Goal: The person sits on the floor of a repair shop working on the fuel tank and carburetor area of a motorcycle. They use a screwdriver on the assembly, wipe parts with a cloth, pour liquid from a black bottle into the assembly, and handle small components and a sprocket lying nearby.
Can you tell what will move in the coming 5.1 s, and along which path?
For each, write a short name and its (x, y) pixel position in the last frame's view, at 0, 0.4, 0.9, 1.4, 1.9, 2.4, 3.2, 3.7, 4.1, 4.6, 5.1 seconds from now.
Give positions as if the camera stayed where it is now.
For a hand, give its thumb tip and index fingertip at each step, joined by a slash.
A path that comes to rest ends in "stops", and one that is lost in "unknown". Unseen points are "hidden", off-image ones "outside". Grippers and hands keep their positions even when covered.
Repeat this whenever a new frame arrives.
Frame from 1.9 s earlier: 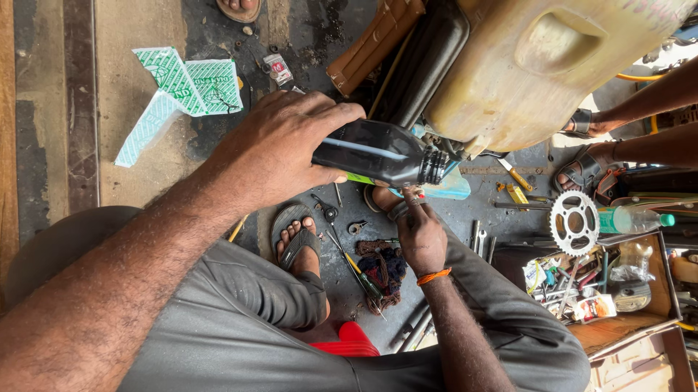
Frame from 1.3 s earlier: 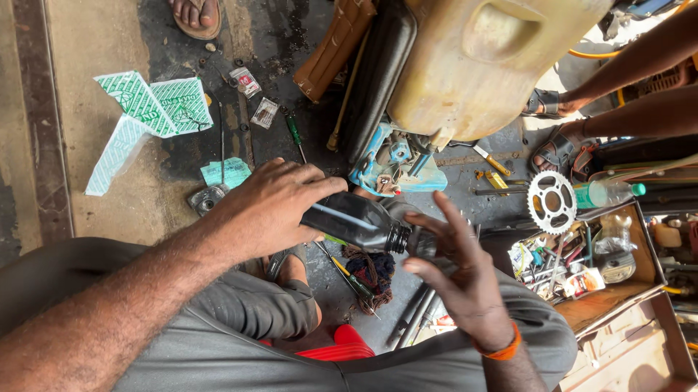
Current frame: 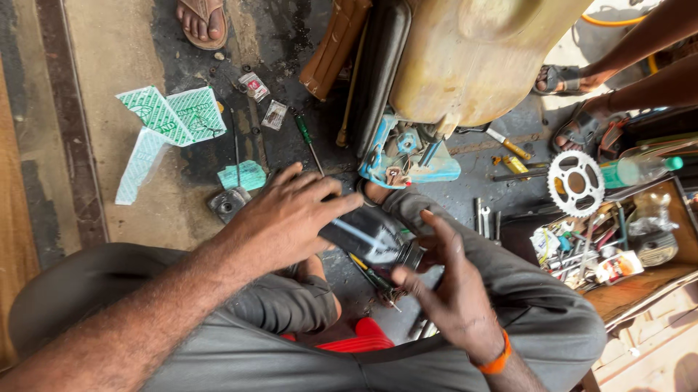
black oil bottle with green label: (360, 232) (346, 202) (339, 245) (232, 146) (29, 222) (33, 265) (65, 251) stops
black bottle cap: (413, 256) (407, 221) (389, 259) (277, 121) hidden hidden outside stops
dark red and blue rag: (390, 290) (390, 290) (385, 272) (383, 264) (392, 275) (391, 275) (393, 268) (394, 281) (401, 273) stops
small round black lever part: (325, 215) (325, 215) (325, 215) (325, 215) (325, 215) (325, 215) hidden hidden hidden (356, 251) (421, 150)
left hand: (330, 254)/(359, 197) (315, 226)/(342, 164) (310, 260)/(336, 208) (226, 184)/(205, 123) (39, 222)/(19, 206) (56, 256)/outside (315, 225)/(298, 191) (337, 212)/(336, 208) (322, 223)/(331, 214) (353, 259)/(353, 245) (418, 163)/(419, 132)
right hand: (406, 269)/(428, 214) (392, 242)/(417, 187) (381, 242)/(398, 203) (369, 256)/(376, 239) (392, 248)/(409, 245) (400, 245)/(415, 247) (403, 254)/(415, 255) (411, 267)/(426, 255) (482, 271)/(508, 252) (368, 273)/(358, 262) (428, 175)/(438, 150)

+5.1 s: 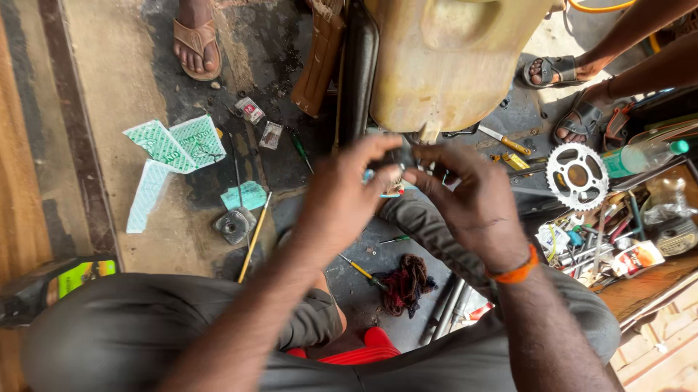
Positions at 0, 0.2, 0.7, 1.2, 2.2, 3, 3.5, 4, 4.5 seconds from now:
screwdriver with yellow sleeve and green handle: (359, 269) (359, 269) (359, 269) (359, 269) (359, 269) (359, 269) (371, 271) (432, 237) (417, 230)
small round black lever part: (399, 160) (398, 197) (391, 202) (394, 201) (393, 199) (403, 195) stops
left hand: (396, 174)/(394, 144) (394, 200)/(388, 185) (387, 203)/(377, 192) (389, 204)/(379, 191) (387, 197)/(382, 175) (401, 200)/(399, 183) stops
right hand: (408, 185)/(415, 159) (400, 205)/(405, 187) (393, 202)/(397, 187) (396, 205)/(397, 186) (397, 198)/(401, 186) (397, 277)/(404, 258) (387, 283)/(394, 270) (452, 276)/(463, 253) (437, 264)/(445, 244)

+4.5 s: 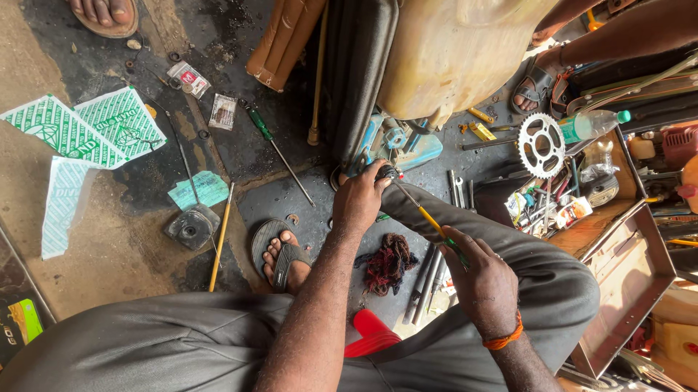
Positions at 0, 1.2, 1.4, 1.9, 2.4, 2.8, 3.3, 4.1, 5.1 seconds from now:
screwdriver with yellow sleeve and green handle: (433, 223) (425, 218) (423, 212) (425, 209) (419, 208) (418, 212) (421, 222) (419, 210) (418, 205)
right hand: (443, 250)/(447, 228) (440, 231)/(433, 239) (436, 239)/(441, 229) (444, 235)/(442, 228) (438, 242)/(439, 218) (430, 230)/(426, 227) (429, 241)/(437, 228) (440, 231)/(421, 235) (431, 233)/(427, 234)

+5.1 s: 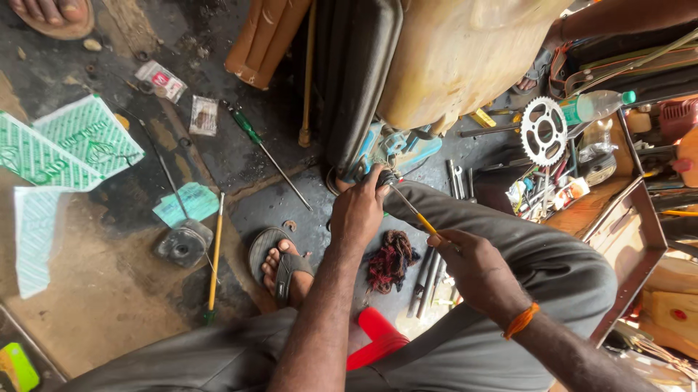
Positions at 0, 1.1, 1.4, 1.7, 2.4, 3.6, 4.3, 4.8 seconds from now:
dark red and blue rag: (390, 261) (390, 261) (386, 264) (384, 260) (403, 289) (427, 281) stops
screwdriver with yellow sleeve and green handle: (428, 224) (389, 256) (314, 242) (316, 222) (379, 233) (430, 231) (426, 227) (424, 226)
left hand: (387, 188)/(380, 165) (364, 202)/(344, 199) (317, 222)/(327, 224) (314, 204)/(328, 205) (373, 213)/(391, 220) (394, 185)/(378, 159) (394, 185)/(383, 164) (393, 185)/(383, 164)
right hand: (437, 240)/(432, 239) (397, 282)/(391, 271) (373, 256)/(390, 234) (382, 255)/(385, 237) (400, 272)/(392, 255) (446, 264)/(449, 238) (441, 258)/(439, 230) (437, 254)/(436, 233)

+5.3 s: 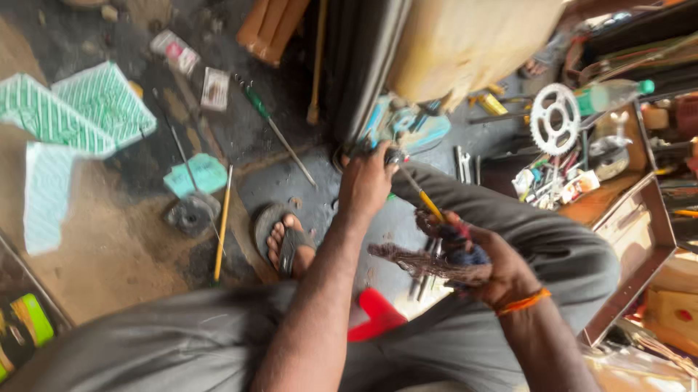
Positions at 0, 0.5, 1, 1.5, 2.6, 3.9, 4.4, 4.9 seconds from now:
dark red and blue rag: (453, 254) (436, 218) (455, 251) (437, 225) (453, 238) (445, 247) (440, 247) (435, 267)
right hand: (452, 220)/(429, 229) (436, 231)/(436, 204) (457, 216)/(433, 223) (433, 238)/(439, 212) (444, 241)/(451, 220) (441, 238)/(447, 215) (435, 237)/(440, 212) (435, 228)/(434, 215)

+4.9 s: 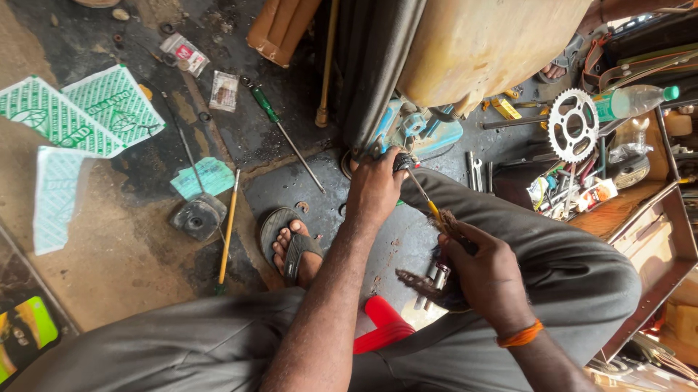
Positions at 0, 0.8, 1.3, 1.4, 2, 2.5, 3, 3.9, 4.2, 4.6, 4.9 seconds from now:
dark red and blue rag: (445, 278) (449, 273) (447, 248) (443, 262) (450, 270) (444, 262) (441, 271) (463, 267) (451, 272) (446, 238) (449, 281)
right hand: (446, 238)/(445, 224) (449, 245)/(450, 232) (445, 254)/(446, 220) (448, 253)/(452, 223) (448, 246)/(445, 240) (440, 248)/(444, 220) (442, 246)/(446, 221) (466, 228)/(445, 238) (454, 237)/(445, 234) (442, 238)/(447, 225) (445, 232)/(443, 232)

